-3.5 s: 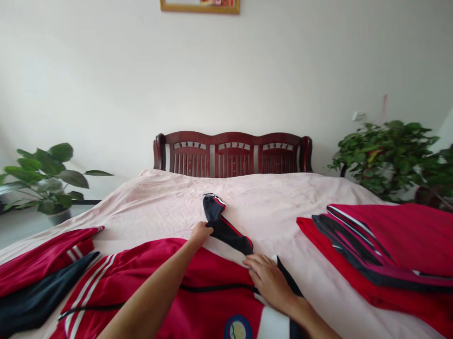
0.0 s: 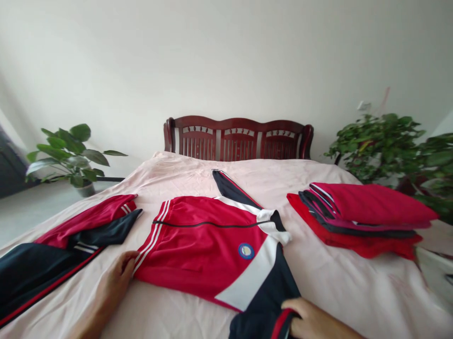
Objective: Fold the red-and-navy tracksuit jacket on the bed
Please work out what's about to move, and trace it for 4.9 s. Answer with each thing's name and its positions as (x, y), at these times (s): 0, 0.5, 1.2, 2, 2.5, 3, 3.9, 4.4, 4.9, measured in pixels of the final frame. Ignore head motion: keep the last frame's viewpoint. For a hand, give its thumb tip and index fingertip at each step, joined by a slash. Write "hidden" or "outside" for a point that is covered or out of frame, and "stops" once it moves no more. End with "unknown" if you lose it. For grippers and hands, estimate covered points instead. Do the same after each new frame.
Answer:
red, navy and white zip-up tracksuit jacket: (211, 240) (204, 242) (211, 240) (210, 243) (210, 243) (207, 246) (208, 249) (210, 249) (209, 239)
left hand: (135, 259)/(137, 255) (123, 272)/(125, 276) (177, 222)/(176, 214) (175, 249)/(177, 238) (176, 253)/(175, 239) (157, 288)/(167, 268) (133, 318)/(140, 306) (126, 298)/(138, 291) (151, 244)/(156, 239)
right hand: (281, 321)/(284, 333) (256, 252)/(247, 244) (258, 226)/(257, 216) (268, 280)/(262, 282) (250, 258)/(237, 250) (245, 297)/(229, 288) (289, 313)/(279, 279) (305, 286)/(293, 272) (272, 215)/(274, 210)

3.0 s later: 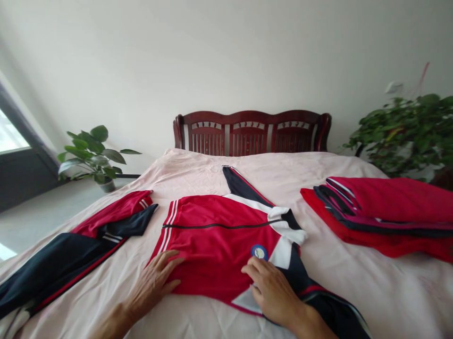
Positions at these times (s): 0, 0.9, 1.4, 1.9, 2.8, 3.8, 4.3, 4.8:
left hand: (176, 275)/(184, 259) (157, 300)/(162, 290) (150, 283)/(160, 277) (169, 236)/(172, 232) (175, 240)/(174, 241) (205, 235)/(214, 234) (188, 226)/(191, 220) unknown
right hand: (259, 289)/(243, 280) (304, 307)/(294, 275) (322, 283)/(309, 269) (286, 211)/(288, 205) (290, 233)/(287, 233) (257, 197)/(252, 195) (285, 269)/(269, 239) (298, 248)/(285, 234)

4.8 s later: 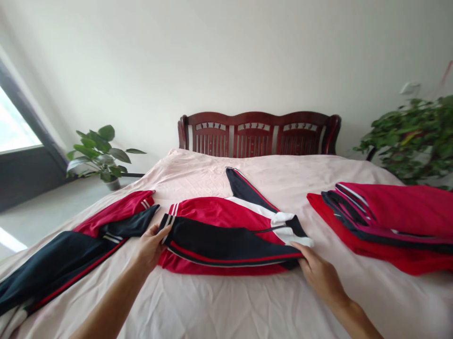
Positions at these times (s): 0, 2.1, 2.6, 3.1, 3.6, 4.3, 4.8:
red, navy and white zip-up tracksuit jacket: (226, 237) (222, 237) (226, 236) (231, 257) (226, 253) stops
right hand: (303, 257)/(289, 242) (301, 254)/(306, 259) (306, 250)/(306, 238) (321, 270)/(318, 258) (228, 265)/(227, 244) (226, 231)/(228, 219) (260, 221)/(263, 211)

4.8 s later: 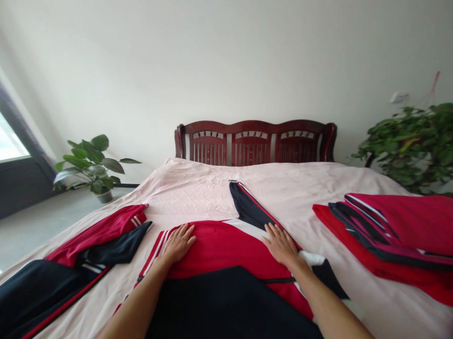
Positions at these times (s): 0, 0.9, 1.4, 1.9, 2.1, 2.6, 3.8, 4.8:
red, navy and white zip-up tracksuit jacket: (228, 281) (228, 281) (228, 281) (225, 274) (223, 271) (226, 270) (223, 285) (230, 285)
left hand: (194, 237)/(193, 226) (191, 237)/(190, 226) (191, 237)/(190, 226) (191, 237)/(190, 226) (191, 237)/(190, 226) (185, 231)/(180, 219) (217, 275)/(221, 264) (210, 217)/(213, 213)
right hand: (264, 238)/(267, 225) (270, 236)/(274, 225) (271, 234)/(275, 224) (265, 213)/(268, 215) (257, 212)/(261, 210) (260, 203)/(262, 207) unknown

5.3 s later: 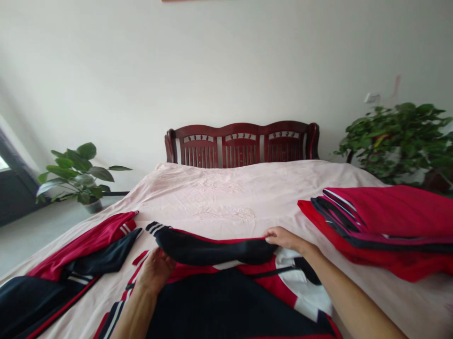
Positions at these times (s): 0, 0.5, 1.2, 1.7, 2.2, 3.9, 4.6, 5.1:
left hand: (164, 248)/(162, 247) (173, 245)/(175, 243) (183, 198)/(179, 192) (188, 194)/(182, 188) (159, 230)/(160, 222) unknown
right hand: (268, 241)/(263, 242) (262, 242)/(255, 237) (234, 260)/(229, 257) (235, 258)/(225, 245) (254, 281)/(247, 277) (244, 274)/(240, 277) (255, 248)/(260, 235) (242, 248)/(245, 233)

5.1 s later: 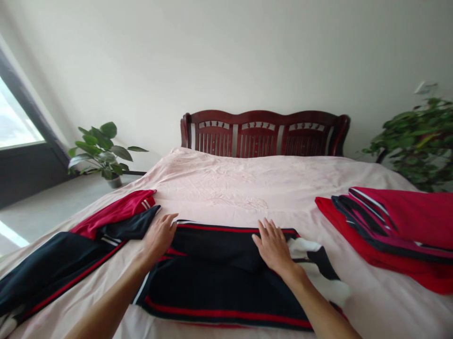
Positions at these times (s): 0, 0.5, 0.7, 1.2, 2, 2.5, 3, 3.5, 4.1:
red, navy and white zip-up tracksuit jacket: (232, 269) (232, 269) (232, 269) (232, 269) (222, 269) (223, 268) (226, 273) (226, 266) (226, 267)
left hand: (176, 223)/(178, 215) (191, 237)/(191, 224) (190, 237)/(191, 224) (191, 256)/(193, 238) (193, 264)/(192, 252) (188, 274)/(193, 272) (186, 274)/(198, 259) (178, 250)/(183, 246) (180, 245)/(180, 230)
right hand: (255, 236)/(258, 222) (246, 247)/(249, 232) (249, 245)/(251, 232) (246, 260)/(248, 242) (255, 264)/(249, 257) (256, 268)/(251, 260) (259, 282)/(246, 276) (253, 253)/(251, 240) (238, 253)/(245, 237)

